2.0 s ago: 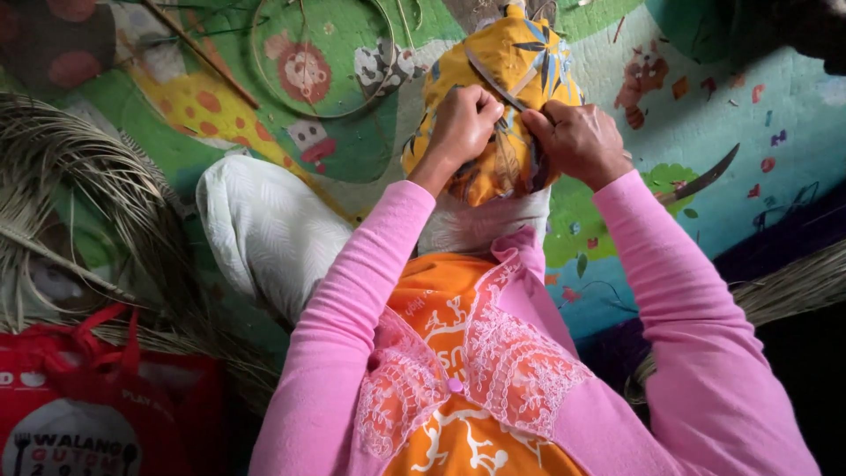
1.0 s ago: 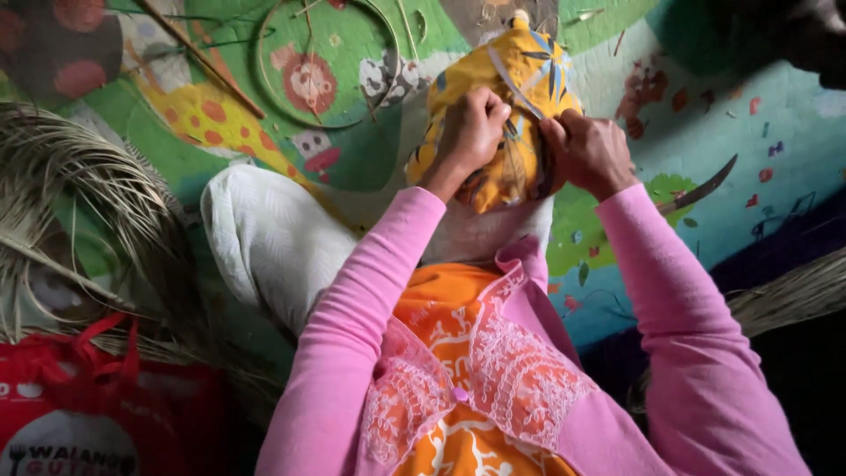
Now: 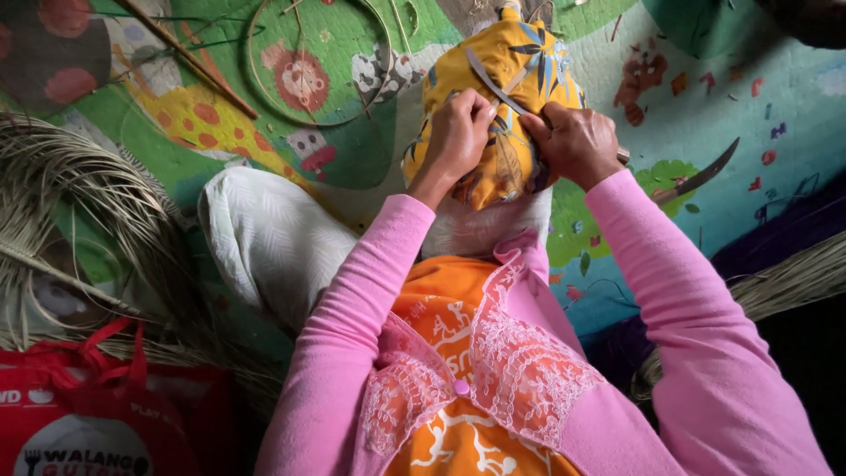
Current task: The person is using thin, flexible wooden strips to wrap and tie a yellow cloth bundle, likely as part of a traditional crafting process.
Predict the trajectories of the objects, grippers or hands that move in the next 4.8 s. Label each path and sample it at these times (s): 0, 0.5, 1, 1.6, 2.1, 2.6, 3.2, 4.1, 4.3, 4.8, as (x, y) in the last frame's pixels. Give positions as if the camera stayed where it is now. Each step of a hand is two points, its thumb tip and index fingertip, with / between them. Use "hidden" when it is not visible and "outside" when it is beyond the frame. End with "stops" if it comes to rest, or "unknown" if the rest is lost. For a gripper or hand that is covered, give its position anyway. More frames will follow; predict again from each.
curved knife with wooden handle: (526, 114) (549, 103) (523, 104) (524, 102) (525, 107) (536, 102) (525, 112) (552, 133) (535, 141) (554, 149)
thin wooden strip: (492, 108) (475, 109) (497, 91) (496, 91) (490, 102) (443, 141) (442, 181) (457, 180) (449, 177) (445, 185)
left hand: (492, 108)/(483, 118) (471, 108)/(465, 119) (496, 90)/(485, 106) (494, 93)/(483, 109) (488, 105)/(482, 115) (440, 137)/(440, 141) (453, 175)/(449, 174) (471, 179)/(471, 177) (462, 179)/(464, 177) (463, 184)/(462, 181)
right hand: (524, 118)/(553, 128) (549, 96)/(556, 122) (528, 109)/(556, 124) (527, 109)/(556, 126) (524, 108)/(553, 124) (521, 103)/(537, 127) (481, 123)/(488, 135) (509, 142)/(500, 137) (496, 168)/(485, 148) (494, 169)/(493, 137)

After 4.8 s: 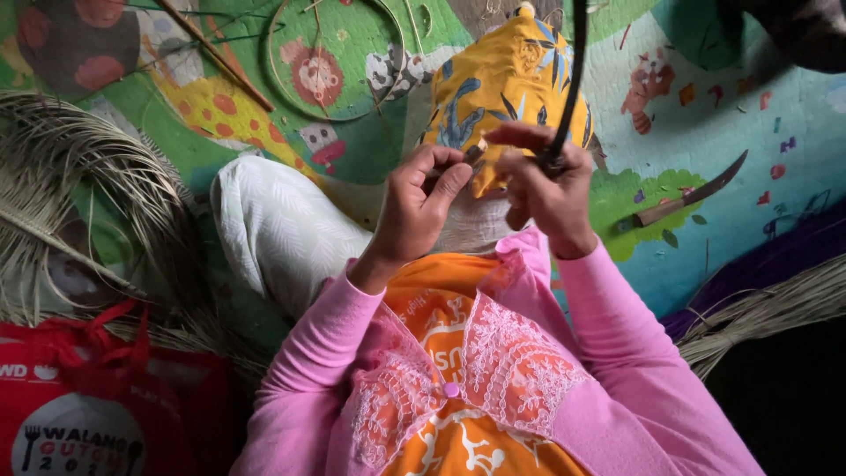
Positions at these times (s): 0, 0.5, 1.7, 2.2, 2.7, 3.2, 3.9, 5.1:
curved knife with wooden handle: (560, 135) (550, 136) (540, 95) (536, 97) (535, 98) (545, 94) (535, 98) (530, 89)
thin wooden strip: (452, 167) (460, 175) (509, 82) (505, 91) (494, 100) (458, 130) (508, 86) (482, 112)
left hand: (470, 166)/(469, 164) (469, 180)/(469, 175) (506, 82)/(491, 98) (506, 85)/(493, 103) (496, 96)/(487, 112) (457, 128)/(454, 139) (504, 86)/(494, 99) (481, 112)/(474, 125)
right hand: (501, 153)/(501, 122) (486, 151)/(486, 141) (539, 97)/(569, 106) (533, 100)/(562, 108) (528, 100)/(558, 109) (543, 93)/(566, 105) (537, 100)/(570, 111) (532, 97)/(556, 108)

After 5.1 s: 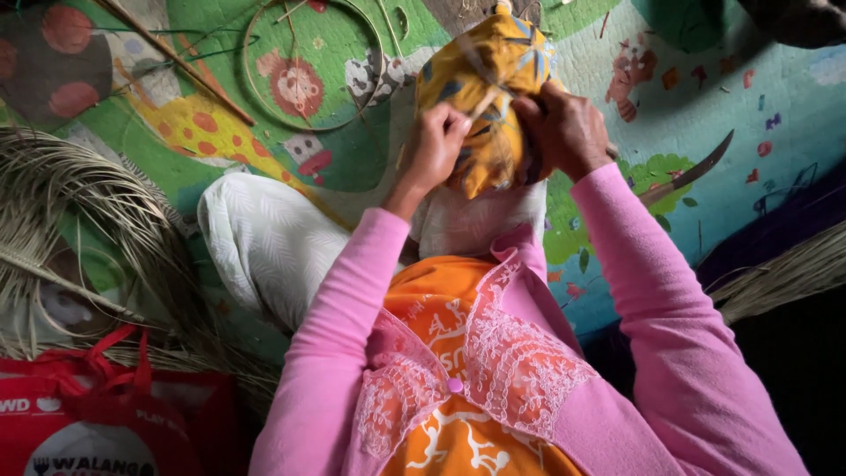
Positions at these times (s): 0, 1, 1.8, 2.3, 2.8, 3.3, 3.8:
curved knife with wooden handle: (513, 94) (484, 112) (503, 106) (543, 101) (523, 105) stops
thin wooden strip: (465, 122) (400, 211) (402, 249) (499, 93) (497, 99) (497, 98) (490, 106)
left hand: (465, 121)/(458, 135) (423, 190)/(421, 189) (432, 179)/(436, 192) (499, 98)/(492, 104) (492, 100)/(486, 106) (491, 101)/(486, 110) (486, 107)/(482, 114)
right hand: (516, 102)/(540, 110) (455, 125)/(452, 132) (455, 118)/(472, 121) (549, 106)/(554, 124) (525, 107)/(545, 122) (522, 109)/(548, 121) (518, 109)/(548, 118)

